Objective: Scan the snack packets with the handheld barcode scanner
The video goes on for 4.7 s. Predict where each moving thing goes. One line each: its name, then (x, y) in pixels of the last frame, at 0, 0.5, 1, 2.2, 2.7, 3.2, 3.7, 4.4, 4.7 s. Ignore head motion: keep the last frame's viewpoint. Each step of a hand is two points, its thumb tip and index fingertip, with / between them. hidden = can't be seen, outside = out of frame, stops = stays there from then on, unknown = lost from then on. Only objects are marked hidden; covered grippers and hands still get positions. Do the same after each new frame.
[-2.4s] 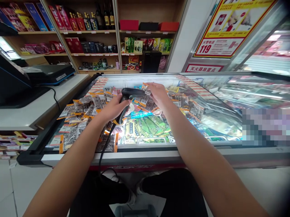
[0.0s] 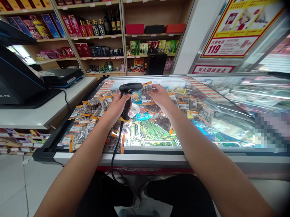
black handheld barcode scanner: (128, 97) (128, 98) hidden (131, 102) (131, 101) (123, 93) (111, 80) (67, 118) (74, 115)
orange-edged snack packet: (147, 92) (147, 92) (152, 106) hidden hidden hidden hidden hidden hidden
orange-edged snack packet: hidden hidden hidden (151, 96) (152, 96) (149, 107) hidden hidden hidden
heap of orange-edged snack packets: (91, 115) (91, 115) (91, 115) (91, 115) (91, 115) (91, 115) (91, 115) (97, 115) (98, 115)
right hand: (147, 91)/(148, 88) (148, 92)/(148, 90) (151, 101)/(151, 99) (154, 87)/(151, 87) (154, 87)/(150, 88) (146, 95)/(144, 96) (126, 108)/(126, 110) unknown

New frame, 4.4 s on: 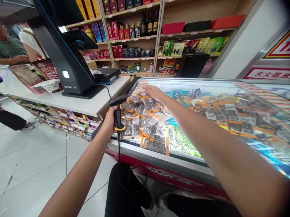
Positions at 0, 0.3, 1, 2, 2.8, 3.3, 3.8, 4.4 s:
black handheld barcode scanner: (118, 111) (122, 110) (137, 112) (129, 126) (127, 125) (127, 126) (143, 114) (165, 97)
heap of orange-edged snack packets: (139, 113) (140, 113) hidden (152, 121) (177, 116) stops
left hand: (117, 107)/(122, 108) (122, 105)/(127, 107) (137, 109)/(141, 110) (129, 122)/(132, 122) (128, 125)/(130, 124) (127, 125)/(130, 122) unknown

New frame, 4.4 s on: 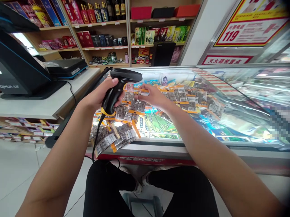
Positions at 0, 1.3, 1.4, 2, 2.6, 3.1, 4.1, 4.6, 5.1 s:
black handheld barcode scanner: (117, 87) (125, 90) (124, 89) (118, 84) (105, 72) (102, 75) (126, 94) stops
orange-edged snack packet: (142, 92) (174, 89) (175, 92) hidden hidden hidden hidden hidden hidden
orange-edged snack packet: (124, 136) (124, 136) (124, 136) (124, 138) (119, 137) (118, 127) (132, 121) stops
left hand: (117, 80)/(124, 88) (125, 82)/(132, 91) (124, 81)/(131, 90) (118, 75)/(125, 86) (100, 62)/(113, 71) (93, 62)/(111, 74) (125, 86)/(130, 98) (130, 87)/(131, 102) (128, 85)/(130, 102)
right hand: (134, 97)/(136, 91) (172, 79)/(183, 73) (172, 81)/(183, 73) (127, 136)/(137, 129) (110, 147)/(103, 134) (119, 131)/(113, 121) (156, 82)/(149, 82) (158, 82)/(150, 81) (159, 81)/(151, 81)

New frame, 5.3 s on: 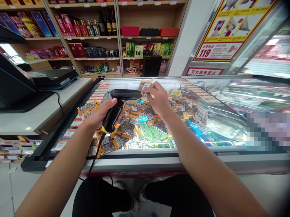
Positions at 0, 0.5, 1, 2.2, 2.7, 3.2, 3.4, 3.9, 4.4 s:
black handheld barcode scanner: (118, 105) (115, 102) (116, 102) (114, 102) (116, 103) (115, 102) stops
orange-edged snack packet: (146, 89) (163, 97) hidden hidden hidden hidden hidden hidden hidden
orange-edged snack packet: hidden hidden (135, 108) (140, 96) (141, 96) (141, 97) (143, 97) hidden hidden
left hand: (117, 99)/(124, 109) (113, 95)/(124, 103) (115, 95)/(123, 104) (115, 94)/(121, 103) (116, 96)/(122, 106) (115, 95)/(123, 104) (114, 93)/(122, 103) stops
right hand: (149, 92)/(142, 91) (168, 92)/(163, 94) (132, 112)/(136, 99) (143, 90)/(148, 94) (144, 92)/(148, 95) (144, 91)/(148, 94) (149, 91)/(151, 94) (137, 113)/(137, 109) (144, 107)/(142, 105)

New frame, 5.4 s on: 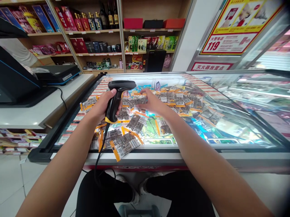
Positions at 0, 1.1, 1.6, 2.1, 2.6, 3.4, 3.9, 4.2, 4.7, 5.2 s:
black handheld barcode scanner: (116, 96) (120, 100) (118, 98) (118, 97) (118, 98) (123, 109) (123, 108) (120, 102) (116, 96) (118, 98)
orange-edged snack packet: (137, 100) (146, 93) (148, 93) (162, 95) hidden hidden hidden hidden hidden hidden
orange-edged snack packet: (137, 124) (137, 124) (137, 124) (137, 124) (137, 124) (150, 93) (151, 93) (153, 102) hidden hidden
orange-edged snack packet: hidden hidden hidden hidden hidden hidden hidden hidden (130, 102) (137, 95)
left hand: (116, 89)/(123, 98) (122, 94)/(123, 104) (119, 90)/(123, 101) (118, 89)/(122, 101) (119, 90)/(124, 101) (127, 106)/(123, 113) (127, 106)/(122, 112) (123, 98)/(121, 107) (116, 89)/(122, 99) (120, 91)/(123, 100)
right hand: (136, 106)/(139, 95) (142, 98)/(147, 89) (145, 96)/(151, 87) (163, 89)/(171, 76) (140, 128)/(136, 112) (147, 89)/(147, 87) (148, 89)/(148, 85) (150, 93)/(152, 94) (130, 106)/(134, 99) (143, 89)/(145, 96)

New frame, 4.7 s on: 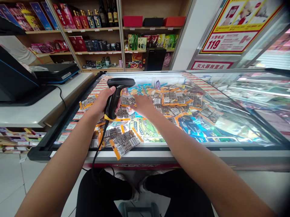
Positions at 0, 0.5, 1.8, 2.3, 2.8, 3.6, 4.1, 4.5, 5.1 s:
black handheld barcode scanner: (116, 94) (118, 96) (125, 102) (123, 102) (111, 89) (113, 91) (117, 96) (124, 103) (117, 95)
orange-edged snack packet: (130, 101) (137, 94) (147, 97) (148, 98) (152, 99) hidden hidden hidden hidden
orange-edged snack packet: hidden hidden hidden hidden (122, 113) (124, 112) (138, 94) (149, 87) (159, 89)
left hand: (116, 87)/(122, 97) (119, 89)/(123, 98) (128, 103)/(124, 108) (125, 100)/(122, 108) (109, 81)/(117, 92) (111, 83)/(120, 93) (118, 89)/(121, 98) (128, 100)/(124, 107) (118, 88)/(121, 97)
right hand: (130, 105)/(133, 97) (143, 88)/(144, 95) (144, 87)/(154, 95) (145, 86)/(155, 94) (149, 89)/(153, 87) (125, 117)/(124, 106) (138, 88)/(144, 93) (148, 82)/(153, 86) (161, 80)/(164, 86)

